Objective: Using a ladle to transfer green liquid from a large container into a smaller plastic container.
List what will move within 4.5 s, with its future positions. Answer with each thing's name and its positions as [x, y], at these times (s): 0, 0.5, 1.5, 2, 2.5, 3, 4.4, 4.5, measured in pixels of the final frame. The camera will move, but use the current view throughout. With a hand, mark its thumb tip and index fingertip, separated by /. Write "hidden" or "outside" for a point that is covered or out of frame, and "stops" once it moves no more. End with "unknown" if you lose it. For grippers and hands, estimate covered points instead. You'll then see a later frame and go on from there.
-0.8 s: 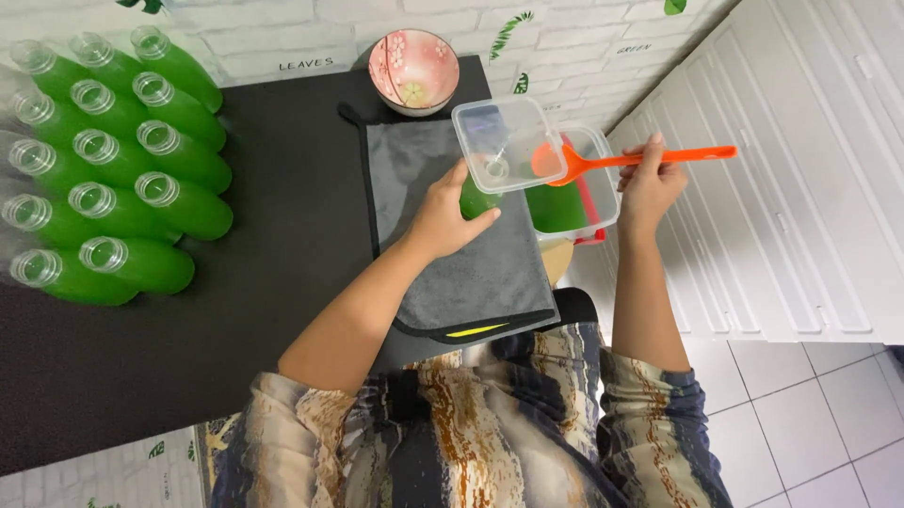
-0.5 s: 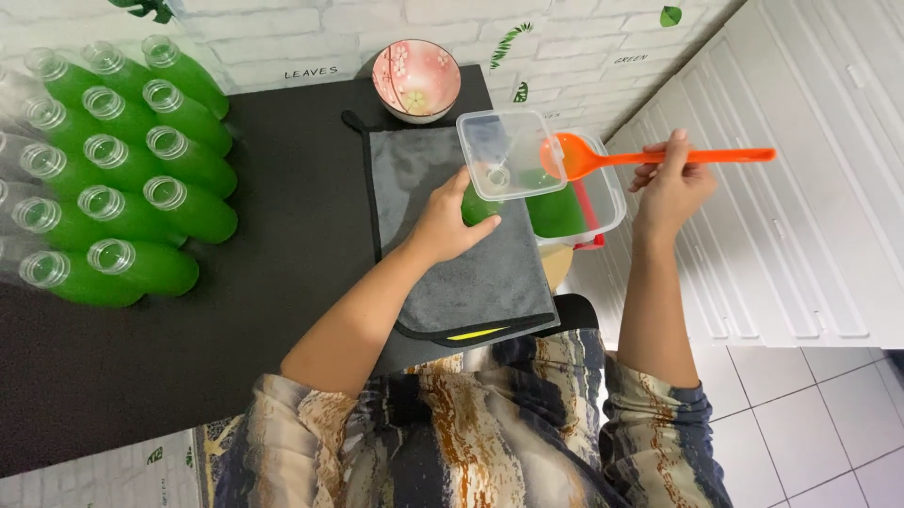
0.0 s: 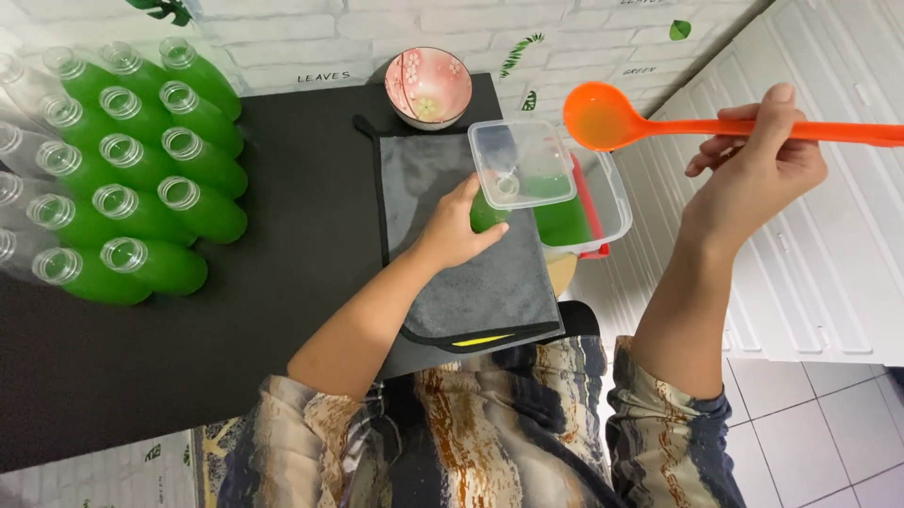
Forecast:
orange plastic ladle: [706, 127] [625, 146] [623, 161] [629, 153] [626, 145] [614, 156] [570, 170] [568, 171]
right hand: [783, 93]/[720, 127] [667, 108]/[628, 139] [671, 127]/[632, 152] [677, 119]/[635, 143] [674, 122]/[631, 141] [662, 147]/[627, 152] [544, 194]/[559, 168] [535, 181]/[546, 176]

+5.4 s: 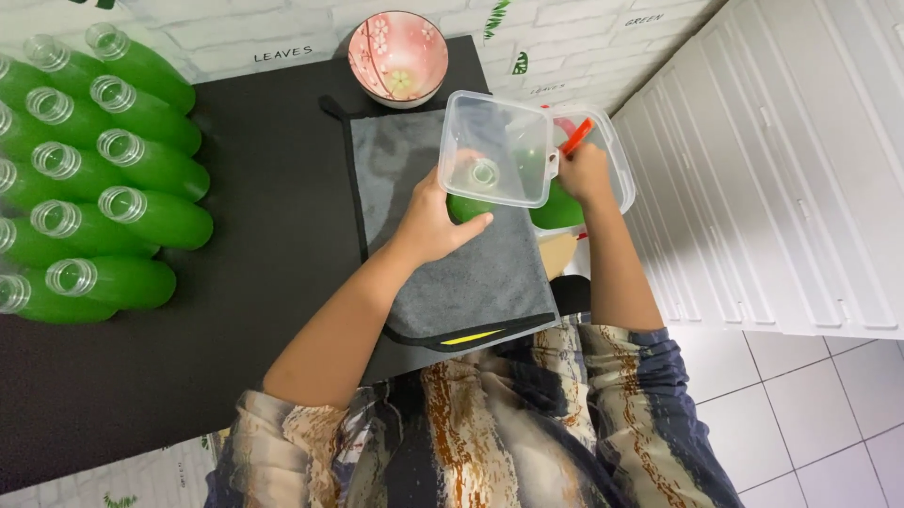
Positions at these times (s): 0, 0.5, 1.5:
right hand: [554, 150]/[560, 165] [550, 156]/[553, 166] [596, 113]/[582, 147]

